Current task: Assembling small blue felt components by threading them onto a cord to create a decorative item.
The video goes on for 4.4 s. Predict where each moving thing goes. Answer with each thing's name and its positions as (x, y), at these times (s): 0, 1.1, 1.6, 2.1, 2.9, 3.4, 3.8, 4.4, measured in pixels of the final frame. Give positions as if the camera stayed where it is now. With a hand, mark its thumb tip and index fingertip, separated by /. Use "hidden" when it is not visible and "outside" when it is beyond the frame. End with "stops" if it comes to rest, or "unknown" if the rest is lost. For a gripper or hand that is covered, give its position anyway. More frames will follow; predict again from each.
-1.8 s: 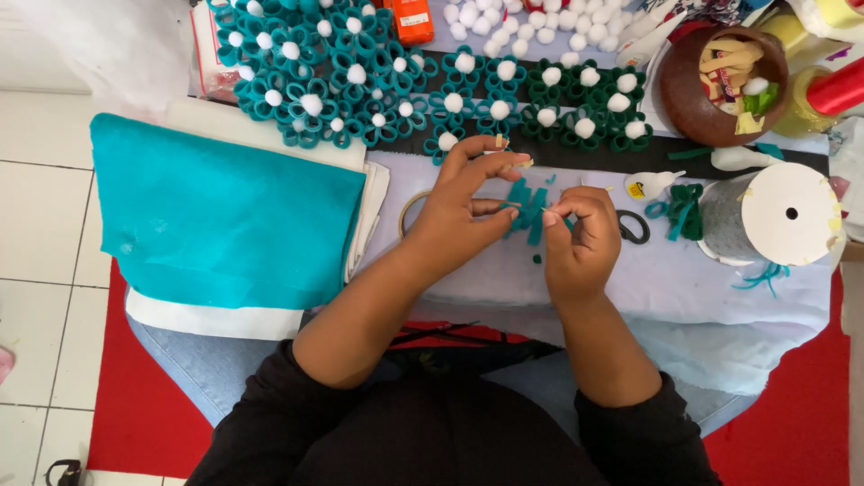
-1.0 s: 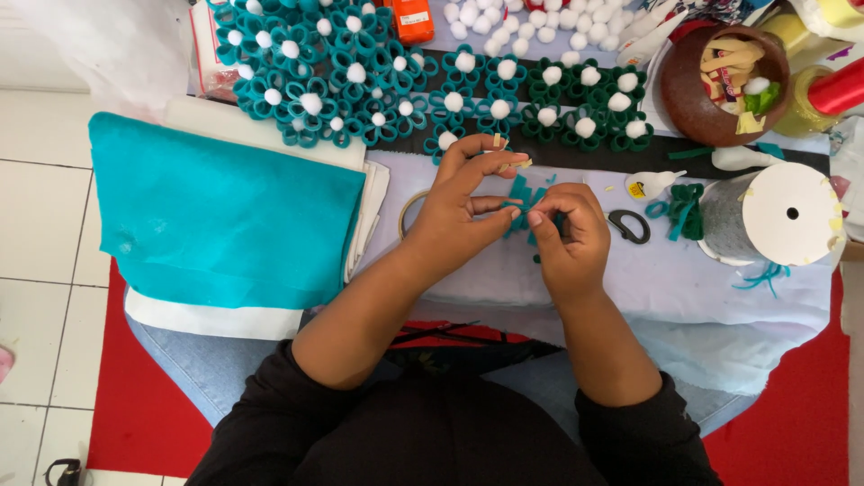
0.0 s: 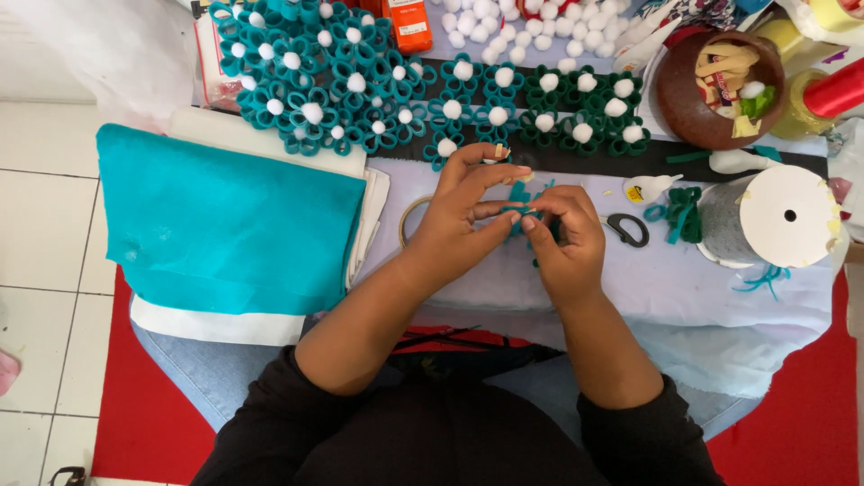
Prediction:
teal felt strip: (522, 212) (525, 213) (528, 217) (528, 219) (533, 238) (537, 233) hidden hidden
left hand: (515, 212)/(524, 173) (519, 209)/(530, 172) (519, 210)/(539, 181) (520, 210)/(546, 193) (538, 244)/(544, 192) (538, 234)/(544, 187) (507, 192)/(512, 158) (498, 191)/(510, 163)
right hand: (524, 211)/(528, 206) (532, 210)/(531, 206) (537, 209)/(532, 212) (532, 212)/(527, 224) (538, 246)/(552, 194) (540, 237)/(553, 207) (524, 213)/(522, 206) (515, 217)/(520, 215)

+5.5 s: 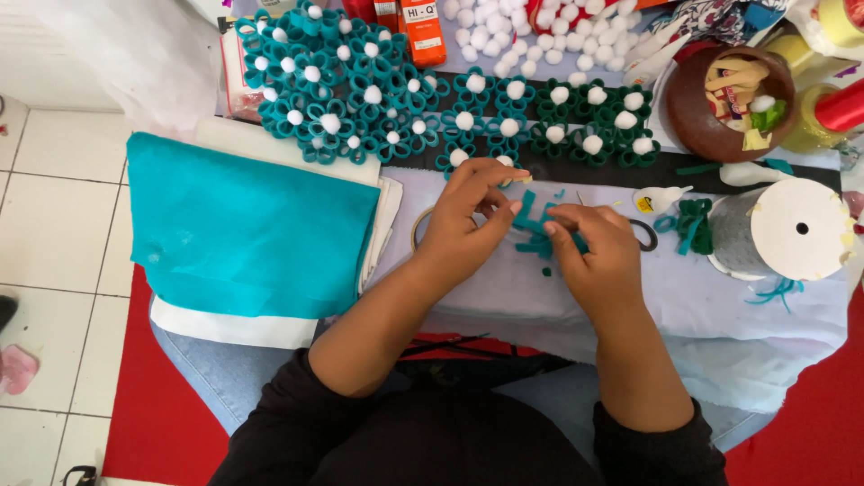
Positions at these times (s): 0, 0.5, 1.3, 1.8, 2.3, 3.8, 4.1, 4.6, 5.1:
teal felt strip: (532, 227) (532, 227) (542, 232) (522, 220) (521, 207) (540, 220) stops
left hand: (513, 201)/(523, 174) (515, 207)/(529, 185) (534, 229)/(542, 189) (529, 225)/(538, 183) (521, 213)/(535, 181) (529, 219)/(537, 171) (528, 222)/(539, 176) (525, 219)/(534, 176) (522, 210)/(533, 171)
right hand: (547, 218)/(550, 212) (547, 237)/(557, 230) (564, 227)/(565, 227) (642, 215)/(646, 214) (774, 206)/(812, 213) (538, 221)/(551, 227) (541, 221)/(545, 219) (555, 223)/(552, 211) (550, 217)/(548, 213)

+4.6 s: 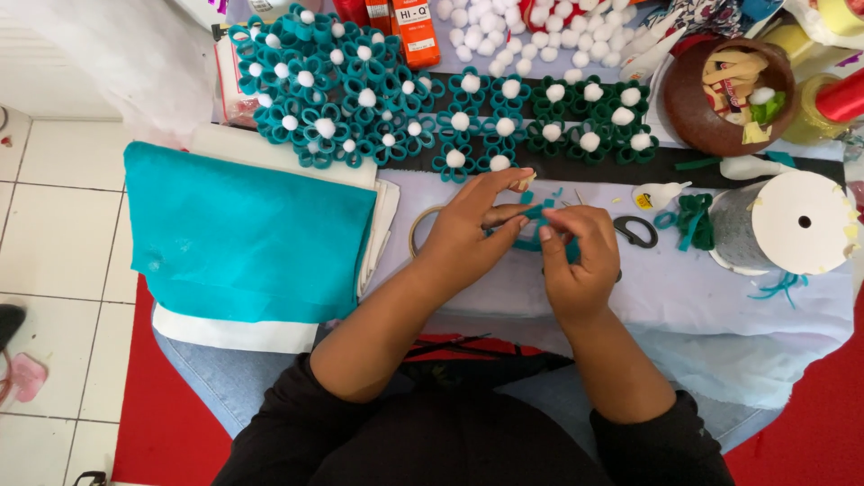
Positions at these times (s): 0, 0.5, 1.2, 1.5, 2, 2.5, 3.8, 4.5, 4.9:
teal felt strip: (535, 213) (531, 216) (534, 223) (537, 224) (535, 223) (531, 227) (541, 227) stops
left hand: (519, 218)/(526, 174) (515, 208)/(524, 170) (535, 227)/(544, 194) (535, 227)/(543, 191) (526, 221)/(534, 182) (522, 224)/(540, 175) (524, 243)/(554, 215) stops
right hand: (548, 221)/(545, 209) (544, 215)/(542, 211) (547, 216)/(543, 221) (552, 216)/(546, 223) (541, 220)/(542, 224) (538, 221)/(538, 221) (551, 222)/(560, 210) (559, 217)/(563, 216) (556, 219)/(568, 213)

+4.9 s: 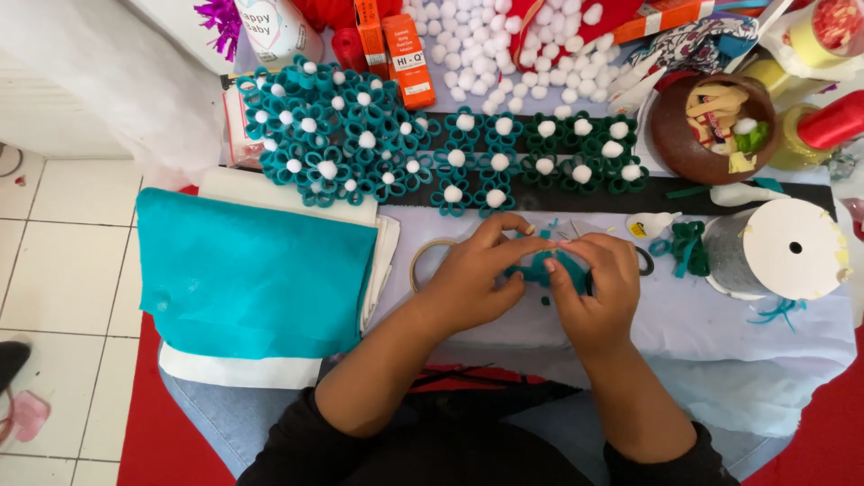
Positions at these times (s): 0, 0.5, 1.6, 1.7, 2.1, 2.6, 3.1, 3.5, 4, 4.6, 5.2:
left hand: (516, 271)/(549, 244) (515, 272)/(543, 242) (520, 256)/(533, 214) (523, 257)/(535, 216) (526, 267)/(540, 214) (528, 266)/(544, 216) (528, 263)/(542, 221) (532, 265)/(541, 222) (529, 261)/(544, 221) stops
right hand: (550, 250)/(561, 244) (543, 253)/(561, 238) (548, 257)/(550, 263) (547, 257)/(549, 265) (544, 255)/(549, 263) (543, 256)/(545, 258) (542, 259)/(543, 255) (542, 258)/(544, 255) (533, 258)/(535, 259) (538, 260)/(538, 255) (541, 255)/(535, 257)

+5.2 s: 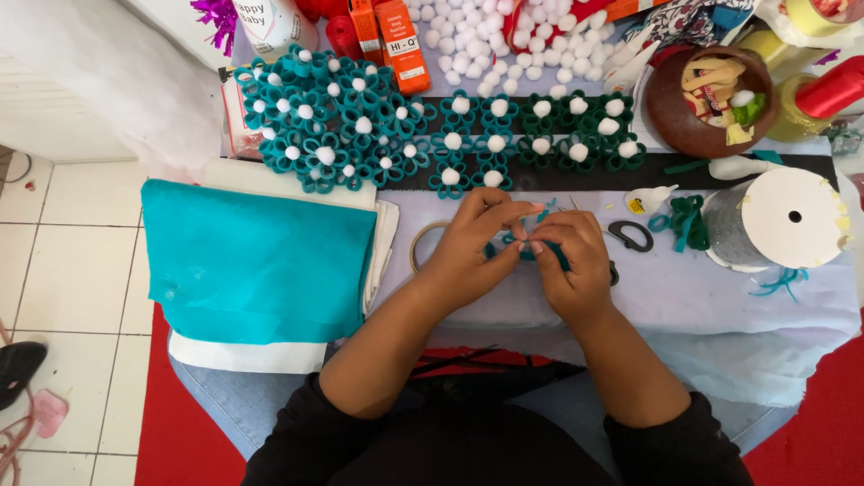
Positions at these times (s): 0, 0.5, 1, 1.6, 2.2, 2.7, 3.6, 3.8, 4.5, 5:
teal felt strip: (525, 243) (524, 243) (531, 263) (531, 266) (523, 258) (534, 245) (532, 243) (535, 246) (487, 231) (472, 232)
left hand: (520, 237)/(536, 204) (519, 238)/(538, 213) (528, 250)/(545, 226) (535, 254)/(543, 214) (527, 242)/(531, 209) (530, 250)/(531, 208) (521, 243)/(528, 208) (522, 246)/(530, 211) (491, 231)/(504, 195) (491, 222)/(495, 190)
right hand: (533, 235)/(528, 237) (537, 235)/(531, 247) (539, 258)/(537, 266) (523, 289)/(520, 272) (521, 267)/(521, 258) (537, 253)/(530, 252) (538, 244)/(537, 243) (550, 241)/(545, 243) (512, 241)/(521, 229) (524, 230)/(529, 232)

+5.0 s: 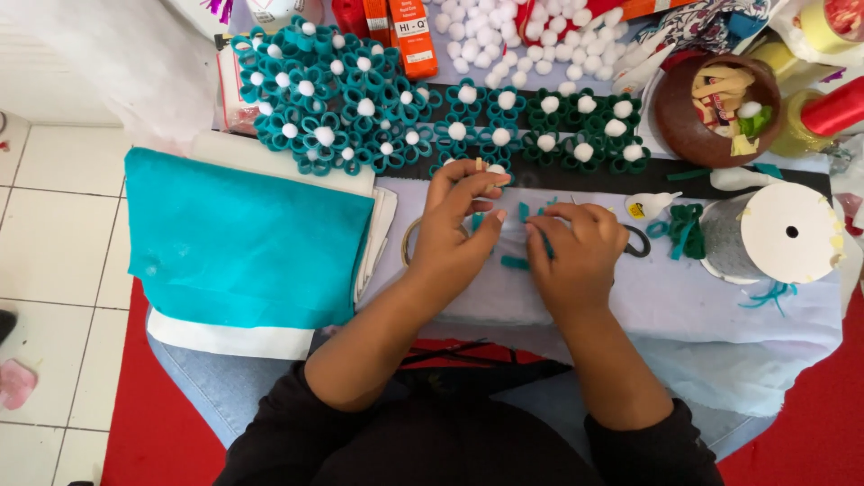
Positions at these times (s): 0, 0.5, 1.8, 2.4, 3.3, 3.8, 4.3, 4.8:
teal felt strip: (478, 221) (535, 242) (540, 236) (541, 241) (546, 237) (535, 237) stops
left hand: (497, 212)/(504, 180) (528, 234)/(517, 193) (535, 243)/(525, 200) (534, 245)/(530, 200) (534, 267)/(541, 182) (527, 239)/(515, 174) (528, 241)/(520, 177) (534, 246)/(527, 185)
right hand: (529, 223)/(533, 225) (546, 242)/(543, 240) (552, 234)/(544, 221) (552, 238)/(550, 234) (565, 229)/(567, 235) (544, 237)/(546, 236) stops

